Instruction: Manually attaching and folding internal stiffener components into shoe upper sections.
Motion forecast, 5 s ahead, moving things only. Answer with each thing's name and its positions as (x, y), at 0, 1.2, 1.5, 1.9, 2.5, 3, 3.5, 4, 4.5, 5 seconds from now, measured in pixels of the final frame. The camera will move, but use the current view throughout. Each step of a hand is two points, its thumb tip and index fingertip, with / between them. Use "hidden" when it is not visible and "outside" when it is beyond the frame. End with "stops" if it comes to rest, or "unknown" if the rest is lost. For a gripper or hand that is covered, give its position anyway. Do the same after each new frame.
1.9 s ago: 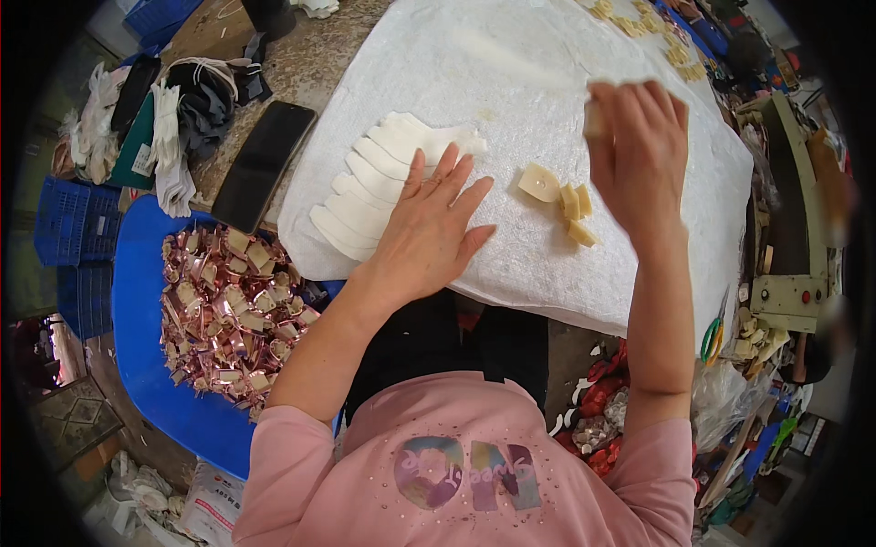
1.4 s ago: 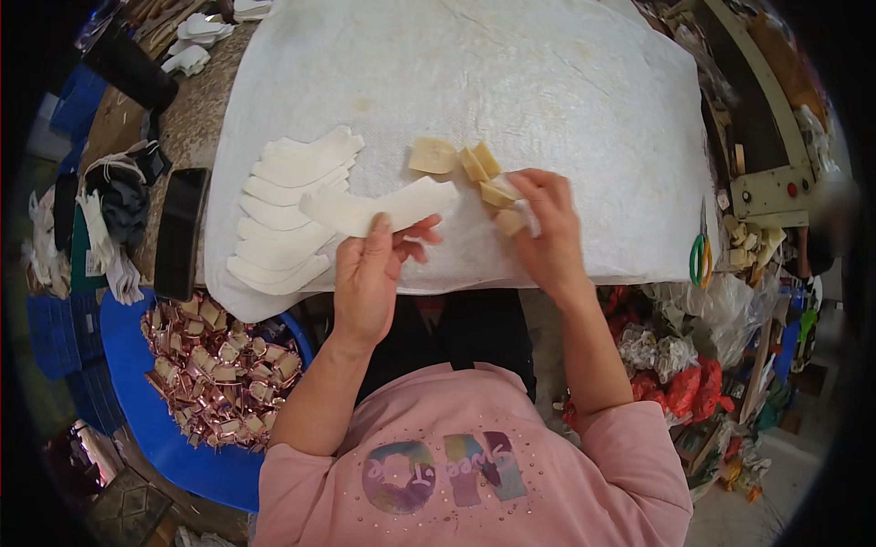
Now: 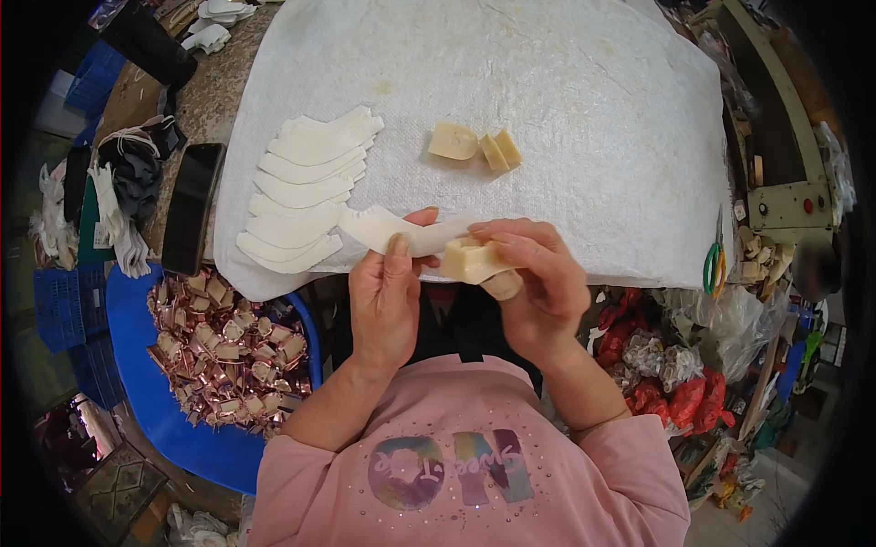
beige plastic heel block: (472, 260) (450, 246) (450, 248) (461, 264) (457, 275) (447, 280) (469, 270) (457, 293) (446, 261) (466, 266)
curved white and metallic pink strip: (407, 237) (424, 249) (430, 256) (448, 267) (446, 282) (470, 256) (469, 260) (471, 284) (466, 264) (464, 278)
left hand: (395, 239)/(425, 212) (406, 253)/(414, 240) (424, 263)/(427, 250) (437, 279)/(438, 247) (454, 284)/(445, 284) (442, 294)/(440, 288) (459, 290)/(468, 285) (451, 295)/(438, 298) (437, 260)/(427, 243) (455, 263)/(449, 256)
right hand: (477, 271)/(495, 243) (474, 262)/(471, 253) (465, 272)/(463, 269) (466, 274)/(466, 266) (459, 290)/(455, 275) (490, 272)/(477, 251) (494, 268)/(469, 265) (465, 279)/(453, 257) (479, 245)/(461, 219) (467, 259)/(471, 246)

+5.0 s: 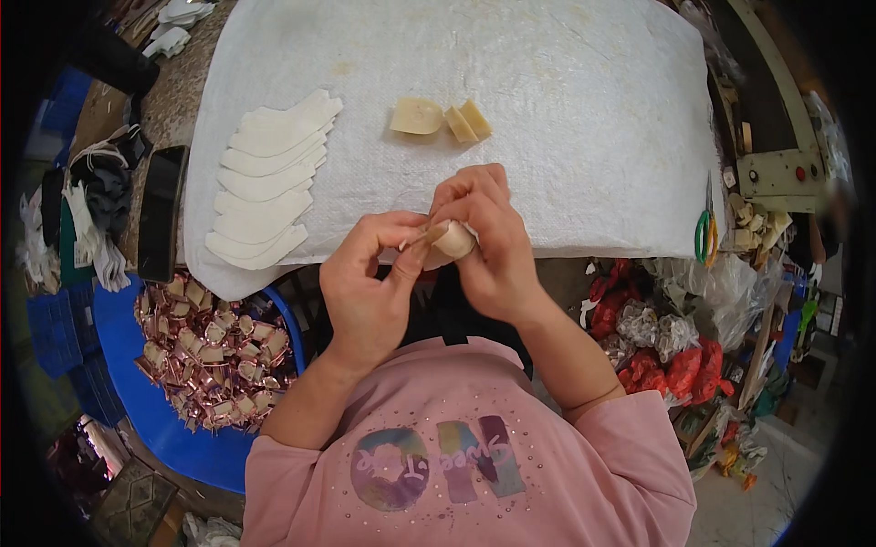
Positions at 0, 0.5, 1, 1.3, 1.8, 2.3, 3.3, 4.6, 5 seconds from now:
beige plastic heel block: (435, 246) (434, 250) (418, 261) (437, 286) (419, 260) (407, 244) (418, 263) (193, 293) (141, 361)
curved white and metallic pink strip: (435, 258) (423, 239) (404, 242) (420, 275) (411, 247) (397, 225) (414, 247) (188, 279) (138, 356)
left hand: (424, 244)/(418, 237) (425, 273)/(424, 267) (400, 251)/(409, 203) (408, 281)/(401, 195) (396, 241)/(387, 201) (299, 230)/(390, 168) (437, 275)/(425, 227) (227, 282)/(190, 278) (144, 344)/(118, 351)
right hand: (438, 239)/(440, 225) (442, 263)/(432, 200) (418, 270)/(417, 226) (409, 255)/(401, 263) (427, 263)/(396, 222) (449, 237)/(417, 197) (440, 243)/(440, 231) (371, 192)/(360, 158) (365, 122)/(340, 101)

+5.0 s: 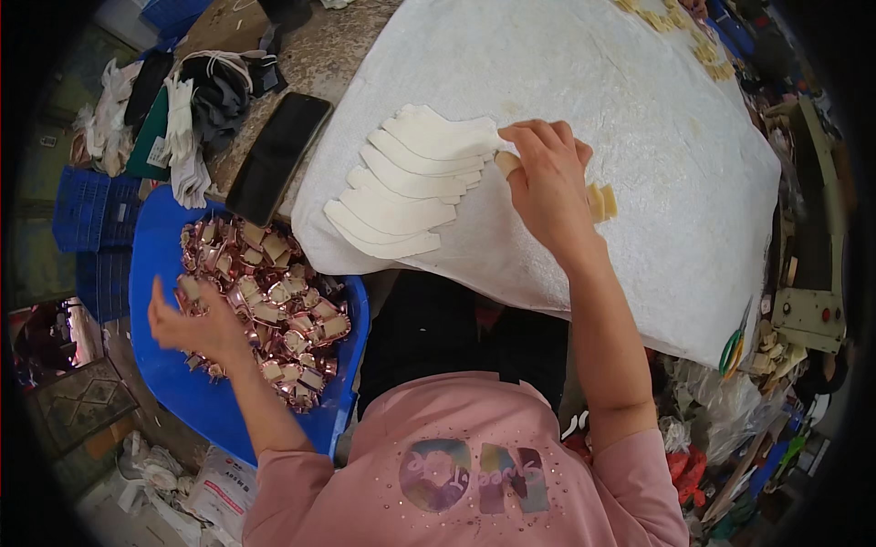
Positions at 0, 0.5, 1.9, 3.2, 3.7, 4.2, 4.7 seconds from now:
beige plastic heel block: (595, 204) (595, 204) (596, 205) (595, 265) (582, 300) (557, 306) (550, 291)
curved white and metallic pink strip: (443, 135) (412, 126) (518, 250) (558, 199) (505, 248) (521, 269) (523, 275)
left hand: (200, 273)/(167, 267) (411, 191)/(414, 160) (518, 251)/(531, 249) (558, 198)/(579, 193) (501, 248)/(527, 236) (520, 282)/(549, 262) (522, 288)/(542, 265)
right hand: (518, 165)/(504, 137) (442, 133)/(427, 122) (599, 230)/(609, 204) (610, 273)/(625, 246) (581, 307)/(604, 276) (558, 302)/(590, 296) (551, 294)/(576, 277)

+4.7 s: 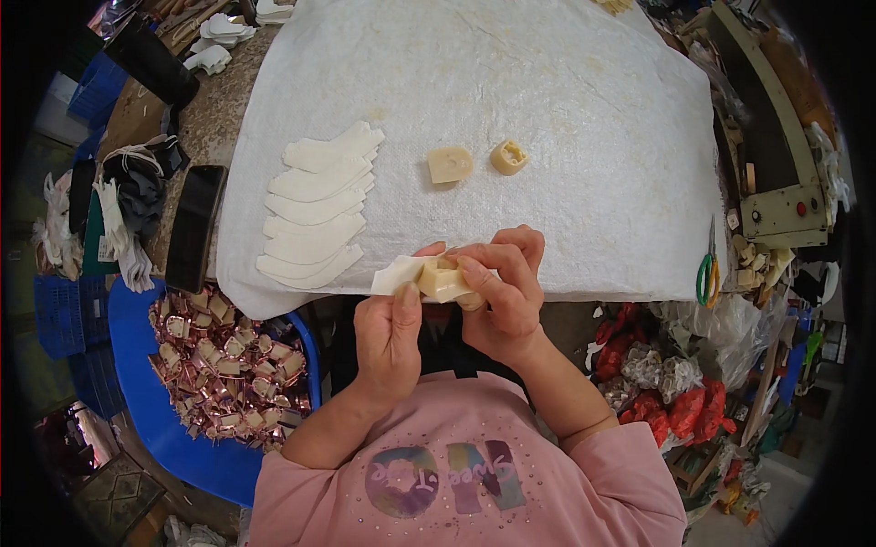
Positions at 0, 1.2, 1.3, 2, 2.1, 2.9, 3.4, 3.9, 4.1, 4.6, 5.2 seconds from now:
beige plastic heel block: (443, 280) (442, 294) (441, 296) (441, 287) (450, 300) (459, 305) (452, 289) (456, 290) (469, 291) (468, 273) (456, 304)
curved white and metallic pink strip: (404, 275) (436, 290) (435, 292) (467, 267) (471, 280) (473, 303) (468, 297) (459, 307) (468, 305) (448, 277) (440, 284)
left hand: (404, 287)/(431, 257) (449, 291)/(436, 287) (450, 291)/(437, 286) (429, 297)/(429, 300) (441, 310)/(442, 313) (436, 309)/(433, 314) (448, 298)/(440, 291) (450, 284)/(445, 278) (462, 290)/(450, 284) (436, 310)/(437, 254) (430, 301)/(432, 228)
right hand: (451, 282)/(456, 260) (459, 309)/(445, 298) (459, 311)/(444, 301) (479, 288)/(476, 275) (492, 286)/(477, 276) (475, 296)/(460, 267) (473, 268)/(458, 240) (467, 282)/(467, 267) (466, 287)/(469, 273) (461, 292)/(465, 232) (453, 269)/(438, 264)

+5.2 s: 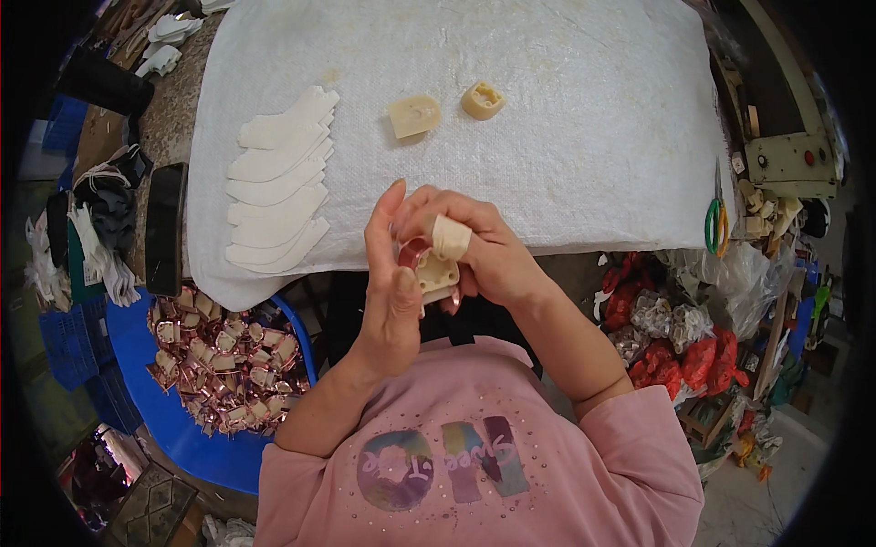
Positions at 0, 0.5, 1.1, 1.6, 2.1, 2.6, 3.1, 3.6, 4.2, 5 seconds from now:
beige plastic heel block: (434, 273) (412, 265) (409, 249) (420, 246) (425, 264) (427, 257) (397, 255) (167, 389) hidden hidden
curved white and metallic pink strip: (413, 252) (404, 243) (397, 228) (406, 230) (424, 287) (433, 231) (405, 231) (159, 377) hidden hidden
curved white and metallic pink strip: (289, 126) (289, 126) (289, 126) (289, 126) (289, 126) (289, 126) (289, 126) (289, 126) (278, 128) (174, 124)
curved white and metallic pink strip: (276, 163) (276, 163) (276, 163) (276, 163) (276, 163) (276, 163) (276, 163) (276, 163) (276, 163) (184, 75)
left hand: (396, 276)/(400, 189) (392, 254)/(381, 191) (335, 231)/(389, 177) (446, 270)/(409, 211) (442, 276)/(420, 235) (445, 256)/(408, 241) (410, 255)/(373, 241) (178, 376)/(153, 386) (324, 237)/(313, 198) (345, 216)/(333, 180)
right hand: (427, 233)/(411, 228) (422, 270)/(392, 239) (438, 239)/(414, 204) (444, 233)/(435, 222) (437, 235)/(438, 234) (445, 224)/(420, 223) (428, 213)/(401, 206) (360, 156)/(336, 133) (327, 125)/(313, 123) (239, 87)/(210, 65)

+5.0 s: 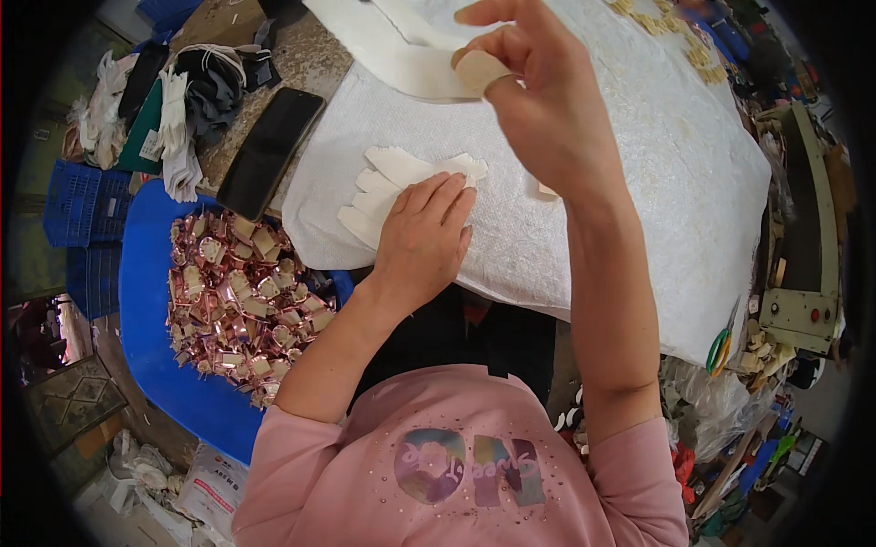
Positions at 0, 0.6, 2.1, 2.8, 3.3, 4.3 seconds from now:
beige plastic heel block: (546, 189) (546, 189) (569, 208) (552, 302) (556, 287) (545, 289)
curved white and metallic pink strip: (404, 66) (445, 172) (487, 246) (518, 270) (533, 269) (543, 285)
curved white and metallic pink strip: (422, 27) (473, 154) (466, 167) stops
left hand: (461, 231)/(469, 196) (479, 230)/(473, 203) (466, 240)/(493, 224) (517, 274)/(541, 263) (526, 282)/(545, 263) (539, 286)/(537, 277)
right hand: (474, 81)/(464, 43) (490, 205)/(493, 158) (577, 232)/(580, 199) (548, 300)/(576, 292) (550, 288)/(579, 282) (544, 302)/(552, 294)

